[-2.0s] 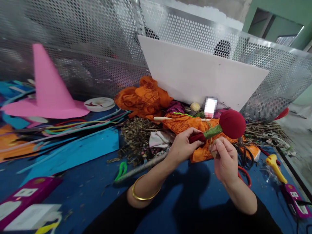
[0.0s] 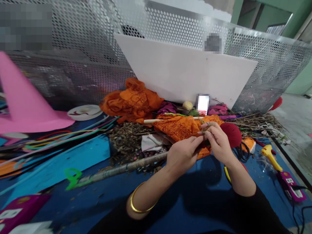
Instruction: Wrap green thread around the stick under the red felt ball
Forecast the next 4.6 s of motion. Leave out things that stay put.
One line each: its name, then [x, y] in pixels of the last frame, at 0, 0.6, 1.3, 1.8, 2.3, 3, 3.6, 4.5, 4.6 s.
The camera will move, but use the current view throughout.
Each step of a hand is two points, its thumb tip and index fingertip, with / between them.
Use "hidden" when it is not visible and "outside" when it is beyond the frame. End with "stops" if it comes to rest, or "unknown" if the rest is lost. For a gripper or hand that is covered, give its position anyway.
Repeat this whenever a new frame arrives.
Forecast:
stick with red felt ball: [199, 144] [189, 135] [184, 146] [183, 138] [181, 136] [190, 138] [192, 139] [191, 141] [190, 142]
green thread bundle: [206, 128] [213, 133] [208, 137] [204, 141] [202, 140] [206, 145] [206, 140] [203, 142] [203, 142]
left hand: [200, 146]/[204, 140] [186, 138]/[192, 132] [190, 151]/[192, 144] [192, 144]/[191, 134] [191, 142]/[189, 132] [196, 141]/[196, 133] [197, 142]/[195, 135] [191, 145]/[193, 138] [189, 146]/[191, 144]
right hand: [207, 132]/[206, 140] [214, 129]/[214, 138] [222, 123]/[223, 127] [193, 146]/[187, 142] [200, 142]/[197, 149] [210, 135]/[208, 144] [204, 131]/[204, 129] [195, 137]/[196, 138] [195, 138]/[197, 141]

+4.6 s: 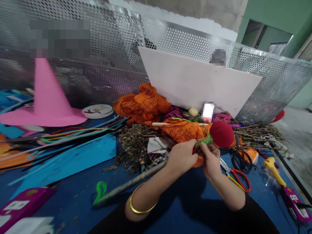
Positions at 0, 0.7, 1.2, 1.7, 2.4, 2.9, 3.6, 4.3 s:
stick with red felt ball: [195, 148] [195, 146] [198, 144] [196, 144] [196, 144] [199, 140] [187, 140] [196, 142]
green thread bundle: [208, 149] [209, 148] [211, 146] [209, 147] [209, 146] [212, 144] [213, 143] [209, 150]
left hand: [194, 152]/[195, 150] [198, 149]/[200, 149] [199, 147]/[198, 145] [202, 150]/[203, 147] [193, 150]/[194, 151] [194, 146]/[199, 139] [195, 147]/[197, 143] [195, 146]/[197, 142]
right hand: [201, 143]/[202, 147] [203, 142]/[203, 146] [206, 139]/[207, 140] [198, 145]/[204, 140] [200, 143]/[203, 140] [204, 140]/[206, 139] [221, 135]/[212, 137] [211, 145]/[203, 152]

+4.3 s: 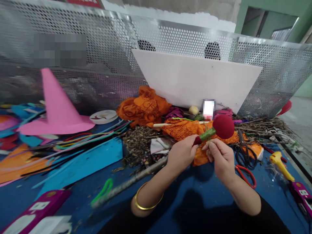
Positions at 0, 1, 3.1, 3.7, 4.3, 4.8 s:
stick with red felt ball: [197, 140] [202, 149] [187, 144] [192, 141] [192, 139] [196, 142]
green thread bundle: [208, 148] [208, 136] [210, 143] [205, 149] [208, 152] [206, 146]
left hand: [196, 145]/[198, 140] [203, 150]/[202, 148] [193, 150]/[195, 142] [193, 147]/[197, 139] [197, 143]/[197, 137] [199, 147]/[200, 142]
right hand: [210, 143]/[203, 150] [211, 137]/[205, 144] [204, 142]/[202, 133] [210, 149]/[205, 160] [210, 143]/[208, 154] [209, 146]/[205, 155]

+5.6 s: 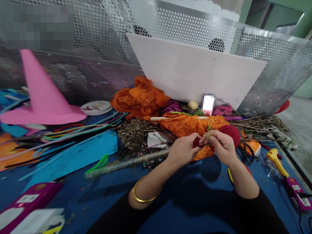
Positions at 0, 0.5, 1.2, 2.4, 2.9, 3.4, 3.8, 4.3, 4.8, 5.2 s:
stick with red felt ball: [196, 142] [200, 144] [201, 144] [184, 137] [186, 134] [193, 135] [194, 135] [196, 136] [194, 138] [193, 138]
green thread bundle: [207, 138] [208, 131] [209, 131] hidden [201, 146] [209, 145] [209, 146] [211, 141] [209, 141] [208, 141]
left hand: [200, 146]/[199, 145] [198, 146]/[200, 142] [200, 144]/[203, 141] [192, 143]/[193, 135] [190, 140]/[193, 132] [197, 139]/[198, 133] [197, 139]/[198, 133] [196, 140]/[198, 132] [201, 142]/[195, 144] [202, 143]/[201, 142]
right hand: [209, 138]/[204, 144] [209, 131]/[206, 137] [208, 130]/[208, 136] unknown

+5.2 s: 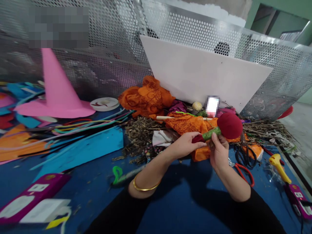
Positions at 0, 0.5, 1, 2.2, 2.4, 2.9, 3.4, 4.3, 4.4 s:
stick with red felt ball: [197, 138] [196, 138] [197, 134] [202, 144] [203, 145] [204, 145] [198, 137] [192, 140] [191, 137]
green thread bundle: [212, 142] [211, 143] [211, 145] [210, 135] [211, 135] [212, 133] [222, 136] hidden hidden
left hand: [207, 144]/[204, 143] [204, 143]/[205, 143] [201, 137]/[203, 131] [204, 146]/[202, 148] [205, 145]/[203, 147] [206, 148]/[207, 143] [198, 140]/[199, 137] stops
right hand: [213, 134]/[214, 138] [212, 133]/[214, 138] [215, 132]/[212, 136] [213, 134]/[205, 136] [213, 133]/[205, 133] [213, 130]/[209, 132] [221, 130]/[220, 137] unknown

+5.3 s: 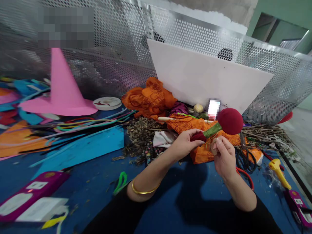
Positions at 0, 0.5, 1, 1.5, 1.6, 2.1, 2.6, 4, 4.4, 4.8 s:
stick with red felt ball: [198, 137] [200, 140] [202, 144] [202, 146] [202, 146] [205, 146] [207, 148] [198, 144] [195, 137] [196, 136]
green thread bundle: [214, 146] [214, 150] [214, 143] [215, 137] [216, 137] [217, 133] [218, 134] hidden [209, 145] [211, 143]
left hand: [205, 143]/[206, 136] [205, 144]/[205, 141] [205, 149]/[206, 147] [204, 150]/[205, 145] [202, 150]/[204, 144] [202, 150]/[204, 145] [206, 150]/[212, 142] [203, 150]/[205, 143] [201, 142]/[201, 134] [204, 141]/[202, 134]
right hand: [216, 139]/[215, 150] [216, 143]/[213, 154] [216, 142]/[211, 146] [217, 139]/[216, 147] [217, 138]/[216, 146] [218, 135]/[217, 143] [217, 135]/[217, 143] [226, 134]/[227, 135] [204, 143]/[204, 150] [219, 145]/[213, 154]

